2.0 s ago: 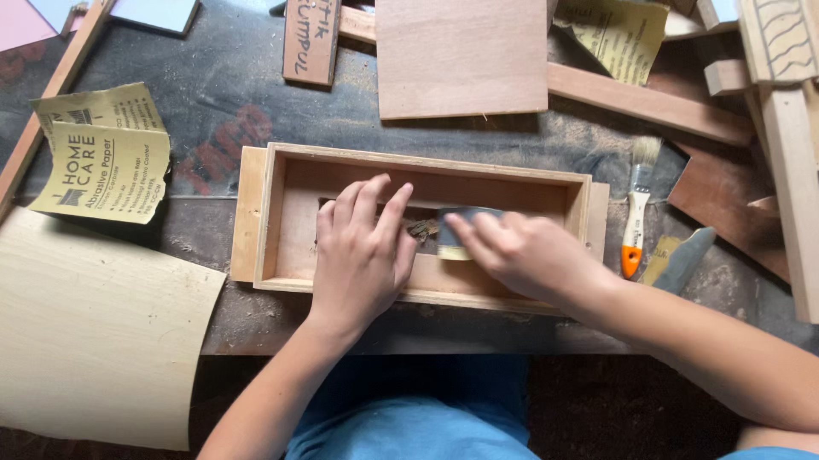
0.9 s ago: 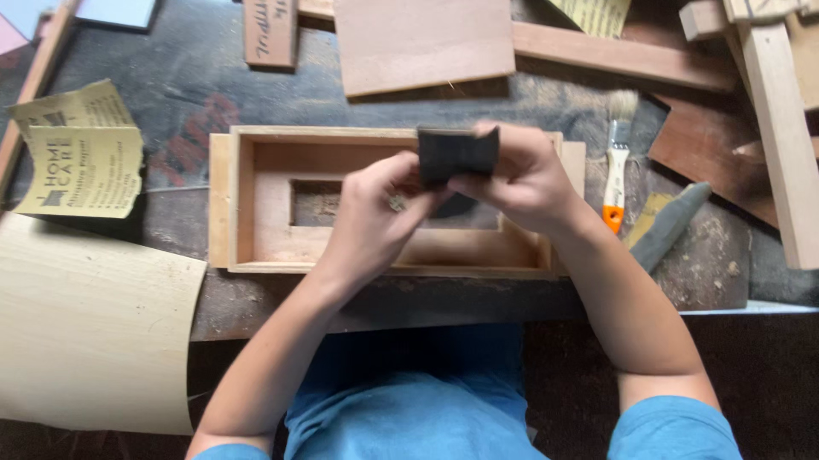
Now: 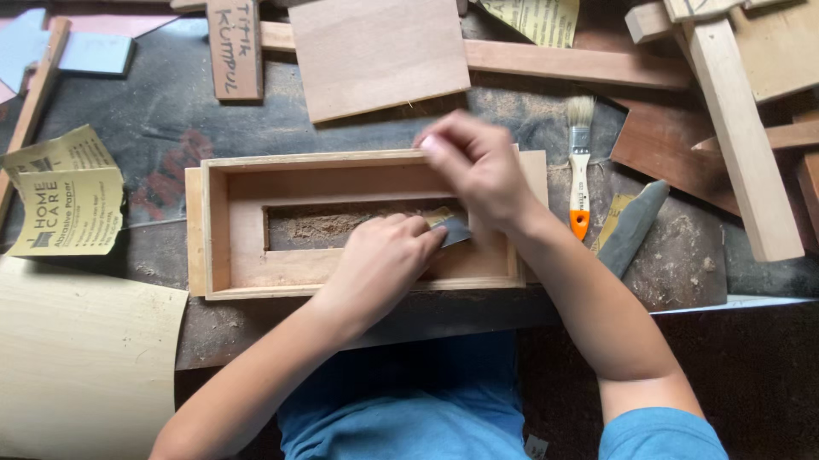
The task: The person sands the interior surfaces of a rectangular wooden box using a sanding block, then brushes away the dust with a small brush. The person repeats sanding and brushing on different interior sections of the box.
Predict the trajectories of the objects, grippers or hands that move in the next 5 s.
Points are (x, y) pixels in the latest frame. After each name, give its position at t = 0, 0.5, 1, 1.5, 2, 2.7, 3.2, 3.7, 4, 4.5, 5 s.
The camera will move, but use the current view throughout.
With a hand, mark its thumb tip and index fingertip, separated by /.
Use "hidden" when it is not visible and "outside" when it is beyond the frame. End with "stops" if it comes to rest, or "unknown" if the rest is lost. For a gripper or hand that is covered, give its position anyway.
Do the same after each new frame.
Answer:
folded gray sandpaper piece: (445, 230) (444, 216) (403, 225) (364, 233) (370, 231) (376, 229) (377, 236) (400, 230) (394, 228) (405, 232) (381, 235)
left hand: (429, 248)/(438, 235) (435, 246)/(436, 235) (426, 224)/(428, 227) (438, 231)/(443, 230) (442, 239)/(449, 232) (446, 241)/(459, 234) (446, 251)/(457, 241) (408, 248)/(424, 234) (405, 244)/(424, 231) (426, 247)/(437, 241) (399, 258)/(417, 235)
right hand: (429, 144)/(422, 145) (410, 165)/(430, 169) (408, 156)/(427, 165) (415, 144)/(430, 157) (422, 144)/(432, 159) (431, 151)/(448, 167) stops

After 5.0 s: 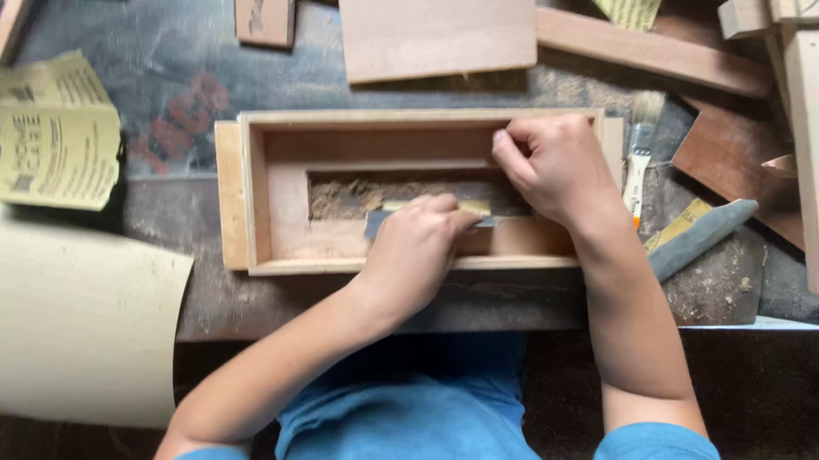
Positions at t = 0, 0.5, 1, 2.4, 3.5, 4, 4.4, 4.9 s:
folded gray sandpaper piece: (429, 217) (387, 218) (411, 215) (459, 211) (486, 210) (434, 216) (415, 218) (408, 217)
left hand: (446, 244)/(468, 222) (373, 238)/(386, 212) (391, 232)/(397, 222) (416, 230)/(420, 237) (457, 231)/(454, 229) (519, 231)/(517, 229) (495, 229)/(492, 227) (492, 229)/(494, 227)

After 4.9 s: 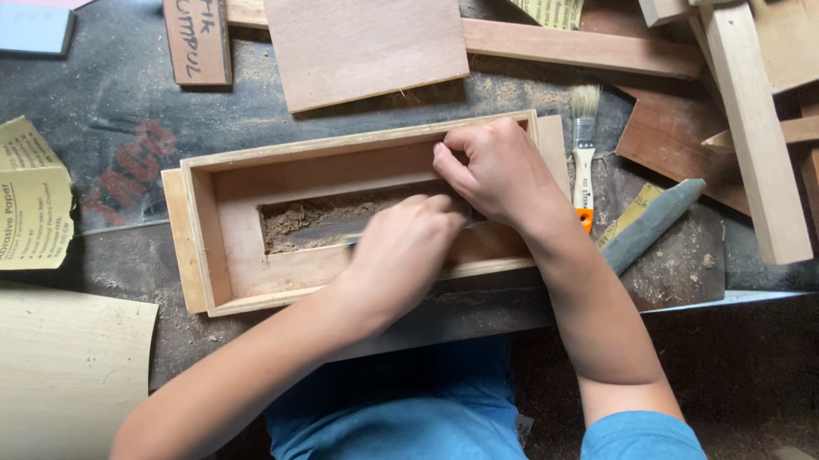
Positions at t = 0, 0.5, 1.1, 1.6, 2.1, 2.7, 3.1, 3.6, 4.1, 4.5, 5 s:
rectangular wooden box: (366, 213) (366, 210) (365, 212) (375, 214) (387, 216) (381, 211) (382, 211) (376, 205) stops
folded gray sandpaper piece: (356, 239) (350, 241) (377, 231) (370, 233) (379, 240) (382, 231) (380, 232) (375, 229) (425, 186) (385, 192) (368, 196)
left hand: (441, 241)/(444, 239) (428, 239)/(436, 235) (459, 234)/(463, 231) (406, 238)/(415, 237) (451, 238)/(469, 232) (415, 241)/(434, 229) (457, 238)/(470, 233) (364, 245)/(370, 234) (402, 201)/(416, 186) (390, 197)/(398, 177) (354, 204)/(348, 183)
right hand: (437, 147)/(451, 158) (439, 145)/(450, 157) (437, 146)/(450, 160) (441, 148)/(451, 158) (444, 157)/(455, 159) (438, 155)/(452, 161) (440, 155)/(453, 162) (438, 152)/(449, 158) (437, 154)/(438, 159) (435, 206)/(419, 180) (447, 213)/(436, 170)

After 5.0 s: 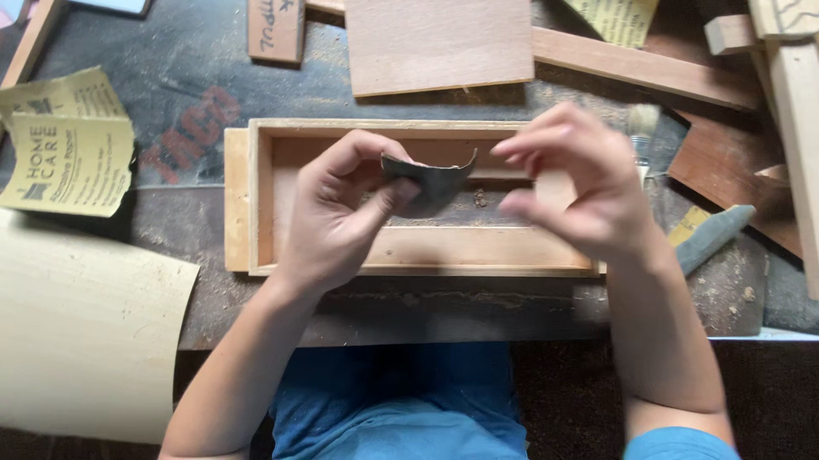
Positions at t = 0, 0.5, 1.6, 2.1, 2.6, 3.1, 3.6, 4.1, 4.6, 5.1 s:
rectangular wooden box: (426, 199) (426, 199) (413, 182) (415, 180) (418, 182) (419, 183) (424, 182) (422, 179) stops
folded gray sandpaper piece: (430, 181) (357, 216) (329, 228) (333, 229) (335, 233) (331, 228) (339, 224) (333, 219) (357, 184) (335, 191)
left hand: (415, 188)/(413, 166) (277, 218)/(272, 198) (284, 236)/(266, 195) (283, 237)/(266, 193) (283, 238)/(268, 194) (286, 237)/(270, 196) (290, 239)/(274, 196) (285, 237)/(266, 192) (287, 238)/(268, 193) (287, 237)/(272, 195)
right hand: (504, 207)/(500, 163) (399, 224)/(352, 210) (347, 242)/(306, 205) (360, 239)/(312, 213) (365, 238)/(310, 222) (356, 231)/(311, 217) (372, 224)/(318, 209) (362, 208)/(316, 202) (357, 193)/(326, 181) (357, 193)/(318, 178)

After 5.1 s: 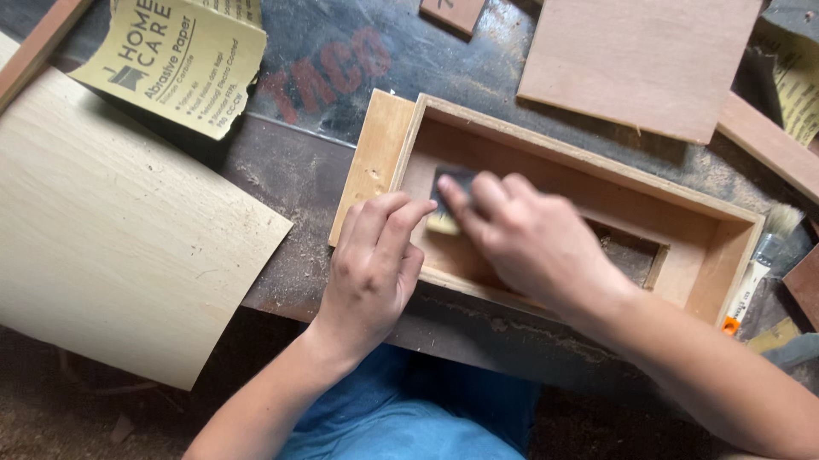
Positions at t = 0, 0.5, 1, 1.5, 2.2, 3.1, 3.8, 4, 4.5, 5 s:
rectangular wooden box: (564, 225) (563, 221) (583, 240) (571, 260) (559, 254) (558, 222) (567, 223) stops
folded gray sandpaper piece: (461, 201) (476, 217) (497, 203) (513, 211) (468, 221) (451, 193) (486, 193) (485, 192) (500, 171) (510, 185)
left hand: (409, 241)/(427, 199) (410, 238)/(424, 194) (420, 222)/(437, 181) (404, 212)/(412, 173) (404, 209)/(402, 166) (408, 196)/(408, 154) stops
right hand: (483, 212)/(448, 180) (462, 235)/(434, 196) (468, 223)/(444, 182) (492, 222)/(463, 163) (454, 243)/(447, 196) (456, 219)/(427, 205) (467, 215)/(433, 197) (461, 223)/(429, 200) (474, 203)/(447, 178) (493, 202)/(461, 184)

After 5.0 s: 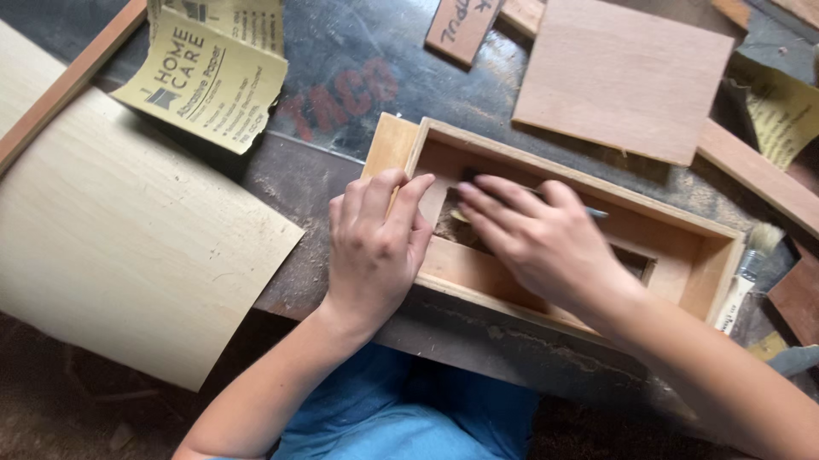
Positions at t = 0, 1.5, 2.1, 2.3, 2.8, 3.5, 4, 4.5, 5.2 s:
folded gray sandpaper piece: (514, 204) (531, 206) (526, 201) (550, 218) (544, 214) (536, 206) (540, 211) (550, 220) (578, 231)
left hand: (418, 211)/(424, 174) (422, 212)/(423, 174) (422, 209)/(426, 175) (421, 212)/(421, 178) (426, 211)/(423, 178) (425, 212)/(423, 184) (424, 212)/(422, 183) (429, 215)/(422, 187) (508, 275)/(491, 242)
right hand: (498, 220)/(468, 203) (508, 227)/(478, 199) (500, 222)/(468, 200) (527, 236)/(495, 210) (514, 237)/(486, 209) (509, 234)/(481, 209) (512, 235)/(482, 208) (513, 237)/(488, 213) (547, 249)/(522, 224)

